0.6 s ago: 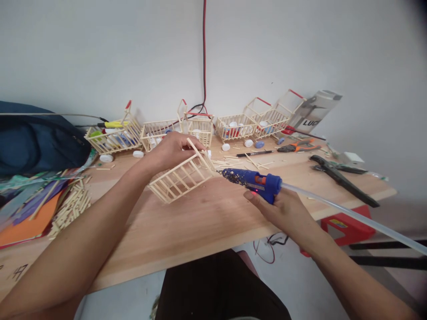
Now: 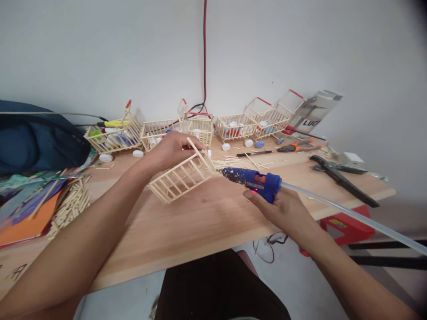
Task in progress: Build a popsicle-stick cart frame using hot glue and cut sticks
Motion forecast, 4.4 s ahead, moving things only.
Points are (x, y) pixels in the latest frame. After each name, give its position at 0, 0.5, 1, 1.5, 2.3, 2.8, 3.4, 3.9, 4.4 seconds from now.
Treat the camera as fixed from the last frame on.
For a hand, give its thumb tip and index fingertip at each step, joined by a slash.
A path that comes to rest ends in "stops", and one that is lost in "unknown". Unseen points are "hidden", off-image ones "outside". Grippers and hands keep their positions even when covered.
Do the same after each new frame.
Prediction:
right hand: (245, 190)/(248, 199) (244, 190)/(242, 193) (243, 191)/(243, 196) (243, 191)/(244, 197) (243, 189)/(240, 191) stops

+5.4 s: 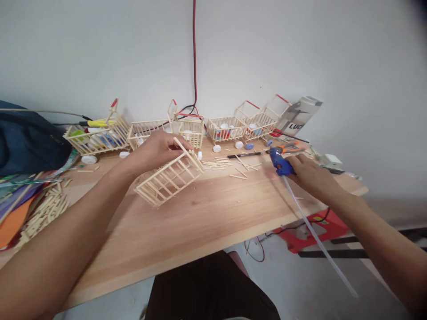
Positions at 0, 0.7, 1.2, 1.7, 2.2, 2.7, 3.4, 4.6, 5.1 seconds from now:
blue hot glue gun: (281, 164) (280, 172) (283, 169) stops
wooden stick cart basket frame: (168, 179) (169, 179) (168, 179) (168, 176) (169, 174) (169, 175) (169, 176) (173, 168) (169, 172)
single long wooden stick: (188, 155) (189, 156) (187, 154) (183, 151) (180, 148) (181, 149) (181, 151) (185, 157) (174, 173)
left hand: (191, 153)/(192, 155) (190, 154)/(192, 155) (189, 154)/(192, 153) (185, 152)/(187, 152) (185, 149)/(184, 150) (183, 149)/(183, 150) (181, 150)/(182, 150) (184, 149)/(189, 148) (168, 163)/(179, 158)
right hand: (284, 170)/(284, 166) (293, 177)/(278, 170) (269, 171)/(262, 170) (191, 178)/(186, 184) (188, 172)/(182, 176) (189, 173)/(186, 182) (189, 174)/(186, 184) (195, 171)/(191, 178) (190, 178)/(186, 185)

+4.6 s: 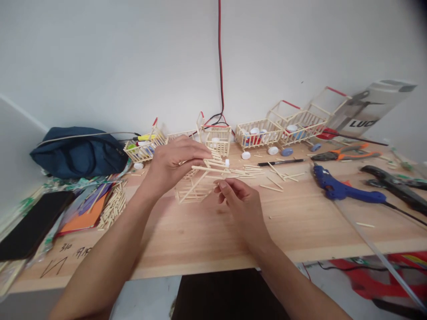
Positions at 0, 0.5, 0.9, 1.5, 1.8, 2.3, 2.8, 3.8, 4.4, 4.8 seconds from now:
wooden stick cart basket frame: (199, 179) (195, 183) (193, 185) stops
single long wooden stick: (210, 170) (199, 185) (193, 189) (191, 189) (193, 189) (195, 190) (201, 192) (202, 193) (203, 193) (205, 187)
left hand: (208, 162)/(214, 160) (194, 175)/(203, 171) (188, 180)/(196, 175) (189, 180)/(195, 175) (188, 180)/(195, 175) (190, 182)/(197, 177) (194, 184)/(201, 180) (203, 199)/(203, 182) (200, 196)/(202, 184) (191, 186)/(203, 181)
right hand: (221, 181)/(217, 187) (215, 189)/(211, 195) (209, 191)/(206, 195) (210, 192)/(208, 197) stops

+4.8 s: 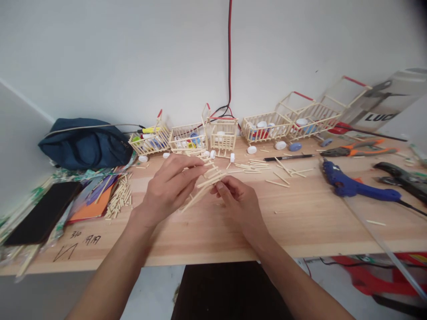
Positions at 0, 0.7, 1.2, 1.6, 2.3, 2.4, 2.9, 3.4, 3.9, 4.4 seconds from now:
wooden stick cart basket frame: (199, 180) (199, 183) (201, 184) (201, 184) (201, 188) (201, 189) (200, 195) (197, 197) (196, 201) (194, 201)
single long wooden stick: (211, 180) (204, 181) (207, 181) (208, 182) (212, 187) (213, 187) (217, 183) (217, 175) (212, 167) (211, 163)
left hand: (197, 178)/(209, 173) (196, 173)/(199, 171) (198, 173)/(200, 172) (198, 175)/(201, 174) (199, 179)/(205, 178) (199, 181)/(207, 178) (203, 182)/(211, 177) (208, 171)/(209, 173) (203, 167)/(203, 174) (196, 168)/(203, 170)
right hand: (218, 184)/(214, 191) (218, 185)/(215, 194) (220, 185)/(216, 193) (220, 185)/(217, 194) (219, 185)/(216, 194) (219, 185)/(216, 194) (218, 187)/(215, 198) (217, 187)/(217, 200) (217, 192)/(220, 204) (216, 193)/(222, 203)

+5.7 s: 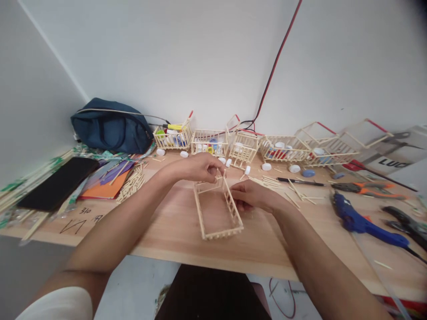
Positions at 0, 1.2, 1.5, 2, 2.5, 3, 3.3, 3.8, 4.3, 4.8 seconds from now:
left hand: (216, 181)/(224, 179) (212, 182)/(223, 181) (211, 182)/(220, 182) (209, 182)/(220, 183) (209, 183)/(219, 183) (207, 182)/(218, 184) (207, 182)/(218, 183) (209, 182)/(218, 184) stops
right hand: (226, 195)/(231, 205) (227, 186)/(223, 173) (241, 171)/(231, 170) (242, 171)/(232, 167) (244, 171)/(231, 170) (238, 174)/(229, 175) (238, 174)/(230, 177) (225, 182)/(221, 179) (223, 186)/(218, 186) (224, 187)/(217, 187)

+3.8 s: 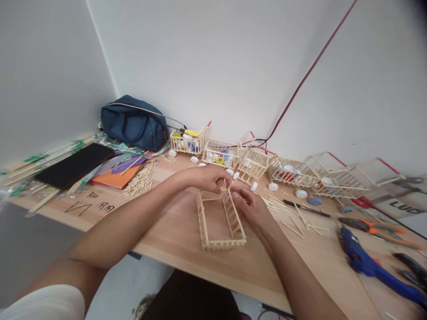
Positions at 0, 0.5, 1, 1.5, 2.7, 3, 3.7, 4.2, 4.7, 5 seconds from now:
left hand: (217, 190)/(226, 193) (220, 191)/(230, 185) (219, 192)/(228, 186) (221, 192)/(220, 192) stops
right hand: (233, 192)/(228, 189) (230, 196)/(224, 195) (231, 196)/(223, 197) (230, 197)/(222, 198) (230, 197)/(224, 203) (230, 197)/(224, 205) (230, 197)/(226, 207) (230, 198)/(226, 208) (230, 198)/(231, 211) (230, 197)/(231, 213)

